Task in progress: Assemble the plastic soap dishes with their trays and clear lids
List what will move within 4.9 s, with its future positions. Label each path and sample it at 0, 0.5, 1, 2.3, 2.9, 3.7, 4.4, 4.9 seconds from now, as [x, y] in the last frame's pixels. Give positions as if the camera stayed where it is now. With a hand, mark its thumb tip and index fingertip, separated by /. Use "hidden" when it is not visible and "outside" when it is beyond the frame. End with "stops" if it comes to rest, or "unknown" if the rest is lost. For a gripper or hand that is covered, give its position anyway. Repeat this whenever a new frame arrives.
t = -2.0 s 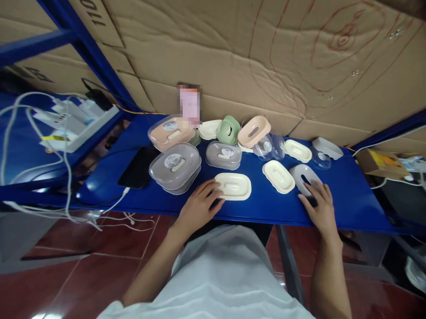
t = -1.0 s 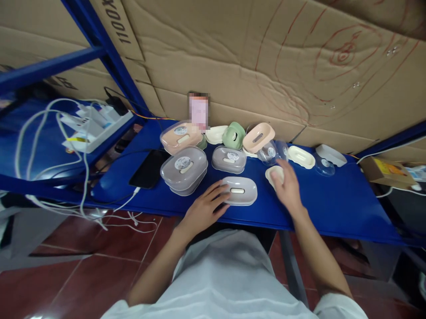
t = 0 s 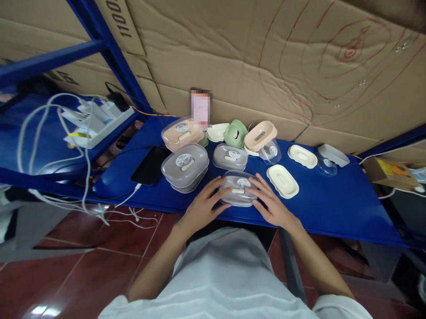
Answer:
gray slotted soap tray: [238, 191] [236, 190] [238, 189] [233, 182] [230, 165] [234, 151] stops
clear lid with sticker: [238, 188] [237, 187] [239, 187] [234, 181] [231, 163] [236, 148] stops
gray soap dish with lid: [230, 157] [230, 157] [230, 157] [230, 157] [229, 138] [227, 133] stops
green slotted soap tray: [235, 134] [235, 134] [234, 138] [274, 140] [276, 139] [254, 195] [242, 188] [242, 194]
cream soap dish base: [283, 182] [283, 182] [283, 182] [283, 182] [283, 182] [283, 182] [251, 205] [249, 210]
cream soap dish base: [217, 132] [217, 132] [216, 131] hidden hidden [264, 139] stops
left hand: [228, 204]/[233, 188] [227, 202]/[232, 193] [227, 202]/[231, 193] [227, 198]/[228, 190] [229, 187]/[229, 171] [242, 206]/[251, 191] [231, 203]/[237, 192] [234, 209]/[237, 199]
right hand: [253, 203]/[245, 189] [248, 207]/[241, 192] [221, 135]/[220, 126] [247, 143]/[244, 139] [247, 139]/[243, 130] [278, 191]/[275, 192] [262, 210]/[256, 202] [252, 209]/[246, 195]

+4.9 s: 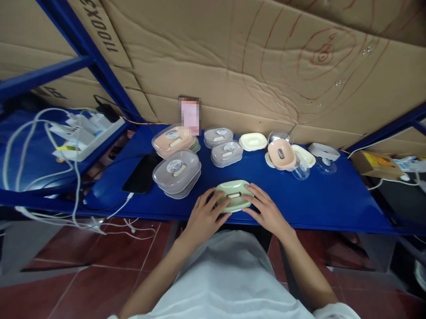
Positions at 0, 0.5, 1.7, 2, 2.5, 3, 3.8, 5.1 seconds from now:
green slotted soap tray: [234, 195] [235, 193] [234, 195] [238, 157] [220, 131] stops
clear lid with sticker: [301, 168] [302, 170] [236, 192] [240, 154] [221, 128] stops
peach slotted soap tray: [282, 154] [282, 154] [282, 154] [282, 154] [282, 154] [272, 154] [231, 191] [238, 196]
cream soap dish base: [269, 160] [269, 160] hidden hidden hidden hidden [272, 162] [240, 208]
gray slotted soap tray: hidden hidden [289, 158] [289, 158] [289, 158] [289, 158] [285, 156] [286, 170]
left hand: [228, 211]/[230, 201] [227, 210]/[232, 199] [226, 207]/[225, 184] [222, 203]/[218, 181] [223, 204]/[227, 194] [223, 204]/[227, 195] [227, 207]/[236, 196] [229, 211]/[236, 205]
right hand: [245, 209]/[239, 196] [287, 177]/[301, 162] [244, 211]/[240, 194] [246, 173]/[245, 154] [230, 141]/[231, 126] [249, 157]/[253, 145] [280, 171]/[279, 166] [257, 196]/[251, 188]

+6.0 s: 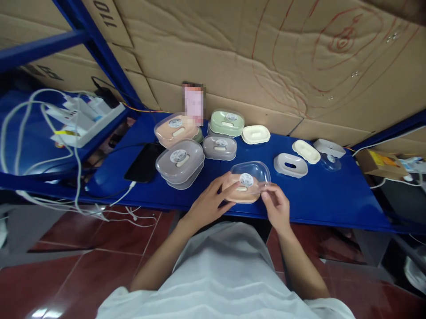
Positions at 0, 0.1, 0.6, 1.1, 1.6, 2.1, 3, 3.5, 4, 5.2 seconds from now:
peach slotted soap tray: [242, 189] [242, 189] [238, 188] [239, 188] [235, 149] [223, 140] stops
cream soap dish base: [256, 135] [256, 135] [256, 135] [256, 135] [256, 135] [255, 133] [245, 187] [237, 195] hidden hidden
clear lid with sticker: [250, 178] [250, 181] [240, 186] [241, 186] [237, 146] [225, 137] stops
gray slotted soap tray: [290, 165] [290, 165] [290, 165] [290, 165] [290, 165] [290, 165] [279, 171] [238, 181] stops
clear lid with sticker: hidden hidden hidden hidden hidden hidden [254, 136] [254, 136] [256, 143] [237, 177]
left hand: [232, 202]/[239, 183] [232, 202]/[241, 184] [231, 201]/[234, 183] [230, 200]/[236, 182] [225, 195]/[228, 180] [227, 195]/[231, 187] [229, 196]/[234, 189] [228, 196]/[234, 187] [229, 196]/[234, 188] [227, 193]/[227, 178]
right hand: [265, 192]/[262, 191] [260, 198]/[258, 196] [249, 204]/[246, 187] [249, 204]/[248, 188] [243, 166]/[244, 149] [250, 146]/[249, 133] [279, 183]/[277, 175] [245, 191]/[238, 180] [253, 156]/[256, 143] [242, 195]/[236, 174]

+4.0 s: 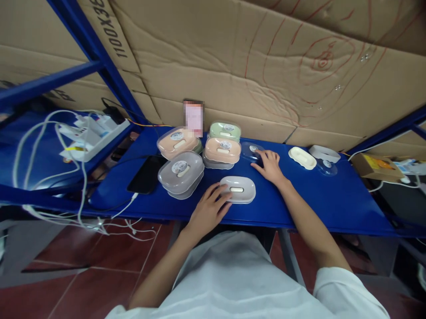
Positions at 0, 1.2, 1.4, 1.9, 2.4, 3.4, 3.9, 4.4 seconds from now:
gray slotted soap tray: [238, 190] [235, 188] [237, 190] [248, 176] [255, 159] [252, 145] stops
clear lid with sticker: [253, 152] [236, 186] [238, 188] [250, 174] [257, 157] [253, 143] stops
cream soap dish base: [302, 158] [302, 158] [302, 158] [302, 158] [302, 158] [302, 158] [243, 182] hidden
gray slotted soap tray: [325, 153] [325, 153] [325, 153] [325, 153] [325, 153] [317, 156] [279, 165] [252, 172]
clear lid with sticker: [327, 167] [327, 167] [327, 167] [327, 167] [327, 167] [323, 164] [304, 164] [281, 164]
left hand: [228, 205]/[233, 197] [227, 202]/[226, 187] [229, 203]/[228, 190] [242, 189]/[244, 174] [241, 199]/[252, 188] [252, 202]/[263, 186] [245, 192]/[253, 182] [242, 184]/[252, 179]
right hand: [251, 164]/[254, 152] [241, 203]/[235, 182] [245, 209]/[237, 191] [257, 190]/[246, 177] [259, 172]/[254, 158] [310, 162]/[319, 156] [281, 177]/[284, 167] [258, 187]/[254, 183]

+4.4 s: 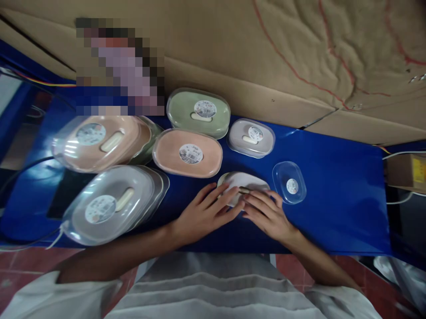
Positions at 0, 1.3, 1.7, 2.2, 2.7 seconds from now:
gray slotted soap tray: [243, 187] [245, 191] [248, 183] [275, 172] [288, 157]
clear lid with sticker: [290, 183] [246, 189] [250, 183] [279, 170] [291, 154]
left hand: [224, 207]/[240, 203] [225, 217]/[239, 209] [227, 216]/[241, 209] [234, 238]/[248, 208] [235, 240]/[246, 206]
right hand: [247, 211]/[243, 206] [248, 208]/[240, 200] [252, 200]/[250, 183] [279, 187]/[286, 166] [284, 176]/[299, 153]

